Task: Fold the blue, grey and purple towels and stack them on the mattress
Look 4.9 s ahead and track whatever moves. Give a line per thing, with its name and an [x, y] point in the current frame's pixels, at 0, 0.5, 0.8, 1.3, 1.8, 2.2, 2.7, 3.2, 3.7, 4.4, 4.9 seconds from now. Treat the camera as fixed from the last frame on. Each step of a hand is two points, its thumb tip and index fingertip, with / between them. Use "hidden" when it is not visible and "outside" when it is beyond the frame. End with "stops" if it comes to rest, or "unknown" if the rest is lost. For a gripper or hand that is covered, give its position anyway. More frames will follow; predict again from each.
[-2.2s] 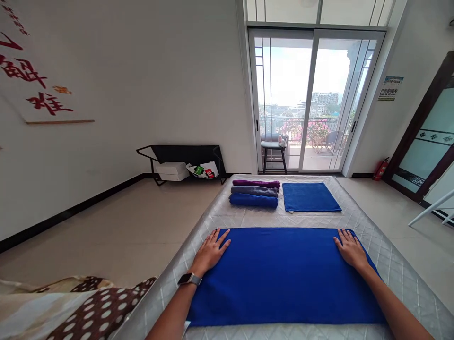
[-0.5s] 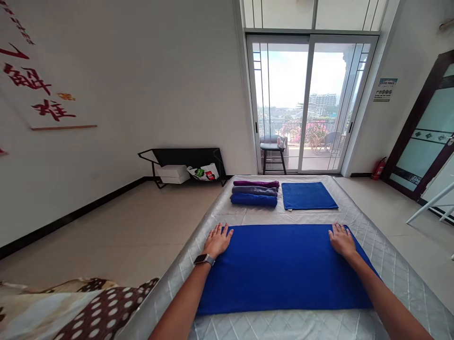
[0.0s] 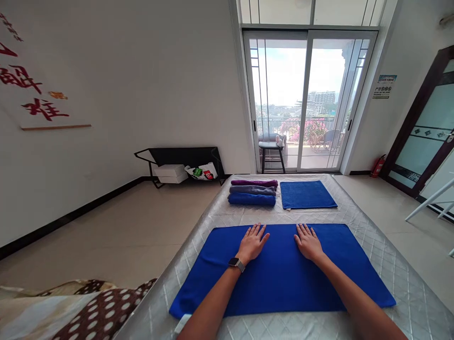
left hand: [266, 235]/[264, 226] [223, 238]/[219, 230] [275, 260]/[276, 243] [208, 289]/[210, 268] [238, 269]/[238, 251] [267, 243]/[267, 232] [222, 238]/[218, 229] [222, 237]/[219, 228] [265, 234]/[265, 226] [217, 237]/[214, 228] [284, 256]/[283, 244]
right hand: [296, 235]/[297, 225] [334, 230]/[338, 223] [290, 254]/[290, 238] [328, 272]/[330, 254] [330, 265]/[329, 249] [289, 239]/[292, 227] [335, 231]/[339, 223] [334, 230]/[338, 222] [294, 232]/[292, 222] [346, 231]/[347, 223] [282, 258]/[282, 242]

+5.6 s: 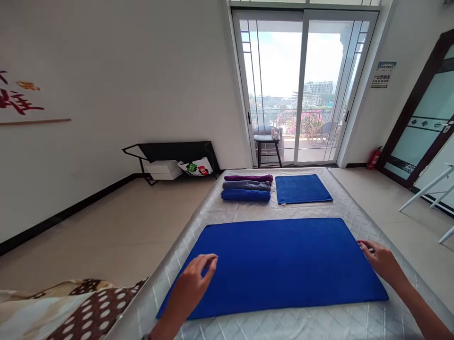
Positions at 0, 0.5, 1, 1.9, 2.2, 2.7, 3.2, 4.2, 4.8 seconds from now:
blue towel: [274, 263] [273, 259] [276, 261] [261, 268] [244, 264] [245, 264] [248, 265] [295, 257] [323, 250]
left hand: [214, 263]/[219, 255] [383, 296]/[377, 297] [390, 305]/[385, 309] [227, 280]/[237, 275] [181, 295]/[187, 289] [186, 296]/[189, 297] [186, 290]/[192, 288] [216, 250]/[220, 251] [287, 275]/[297, 272]
right hand: [358, 242]/[352, 240] [338, 217]/[335, 215] [338, 217]/[340, 218] [262, 198]/[255, 199] [223, 219]/[217, 220] [222, 220]/[217, 221] [239, 209]/[235, 210] [328, 182]/[326, 179] [321, 160]/[321, 158]

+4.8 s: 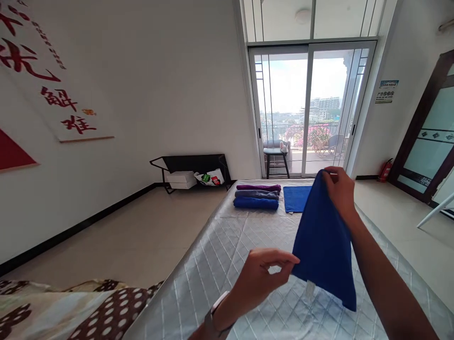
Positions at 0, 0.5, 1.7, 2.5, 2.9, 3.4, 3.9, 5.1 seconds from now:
blue towel: [324, 247] [285, 261] stops
left hand: [292, 265]/[301, 263] [246, 289]/[244, 296] [239, 298]/[241, 301] [232, 304]/[235, 299] [320, 289]/[319, 269] [269, 295]/[263, 268] [251, 304]/[244, 281] [260, 261]/[252, 245]
right hand: [323, 170]/[323, 169] [277, 244]/[276, 238] [334, 294]/[328, 293] [314, 288]/[316, 266] [316, 291]/[314, 268] [313, 289]/[314, 266] [309, 268]/[310, 251] [303, 248]/[306, 235]

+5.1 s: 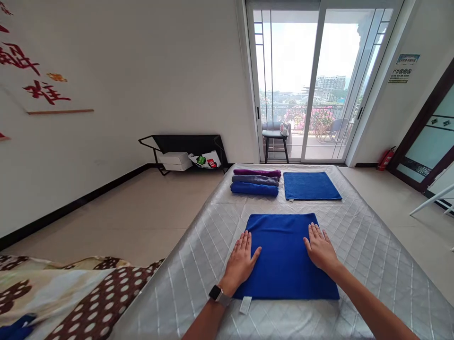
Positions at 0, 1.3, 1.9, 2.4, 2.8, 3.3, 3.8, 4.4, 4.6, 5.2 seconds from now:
left hand: [258, 248]/[250, 231] [258, 222]/[253, 212] [298, 226]/[298, 217] [263, 223]/[256, 214] [262, 224]/[255, 214] [281, 227]/[279, 217] [273, 230]/[266, 220] [257, 231]/[252, 219] [260, 230]/[252, 220] [283, 225]/[278, 215]
right hand: [304, 237]/[307, 224] [304, 222]/[307, 212] [306, 224]/[308, 214] [304, 223]/[308, 213] [305, 228]/[308, 217] [304, 229]/[308, 218] [305, 230]/[308, 218] [303, 222]/[306, 212] stops

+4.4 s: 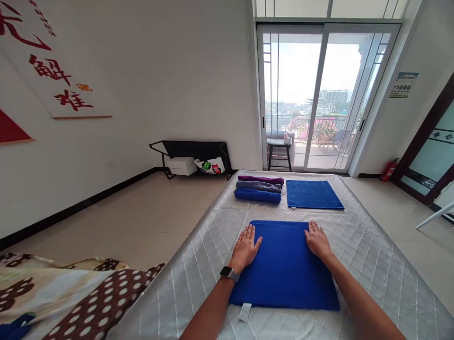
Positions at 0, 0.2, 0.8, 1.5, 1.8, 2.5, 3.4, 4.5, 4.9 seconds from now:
left hand: [259, 238]/[254, 225] [261, 237]/[254, 226] [285, 233]/[280, 222] [258, 230]/[251, 220] [270, 231]/[266, 221] [264, 244]/[255, 231] [305, 261]/[301, 242] [261, 266]/[253, 247] [315, 278]/[311, 255]
right hand: [305, 231]/[308, 221] [305, 230]/[309, 221] [306, 231]/[309, 221] [306, 240]/[310, 229] [305, 242]/[309, 230] [305, 242]/[309, 230] [308, 259]/[311, 243] [307, 265]/[311, 248] [310, 268]/[309, 251]

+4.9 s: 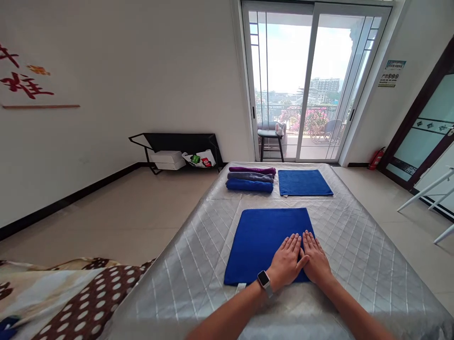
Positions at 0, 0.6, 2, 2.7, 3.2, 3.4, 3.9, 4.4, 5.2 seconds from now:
left hand: [306, 256]/[303, 237] [252, 262]/[243, 241] [249, 270]/[241, 249] [298, 241]/[294, 226] [257, 237]/[248, 224] [257, 237]/[249, 223] [292, 228]/[285, 216] [265, 217]/[257, 209] [267, 219]/[260, 210]
right hand: [301, 249]/[301, 234] [299, 247]/[302, 232] [296, 250]/[300, 235] [296, 239]/[297, 225] [295, 234]/[299, 222] [294, 219]/[298, 209] [295, 218]/[299, 208] [295, 217]/[299, 208] [295, 222]/[299, 212]

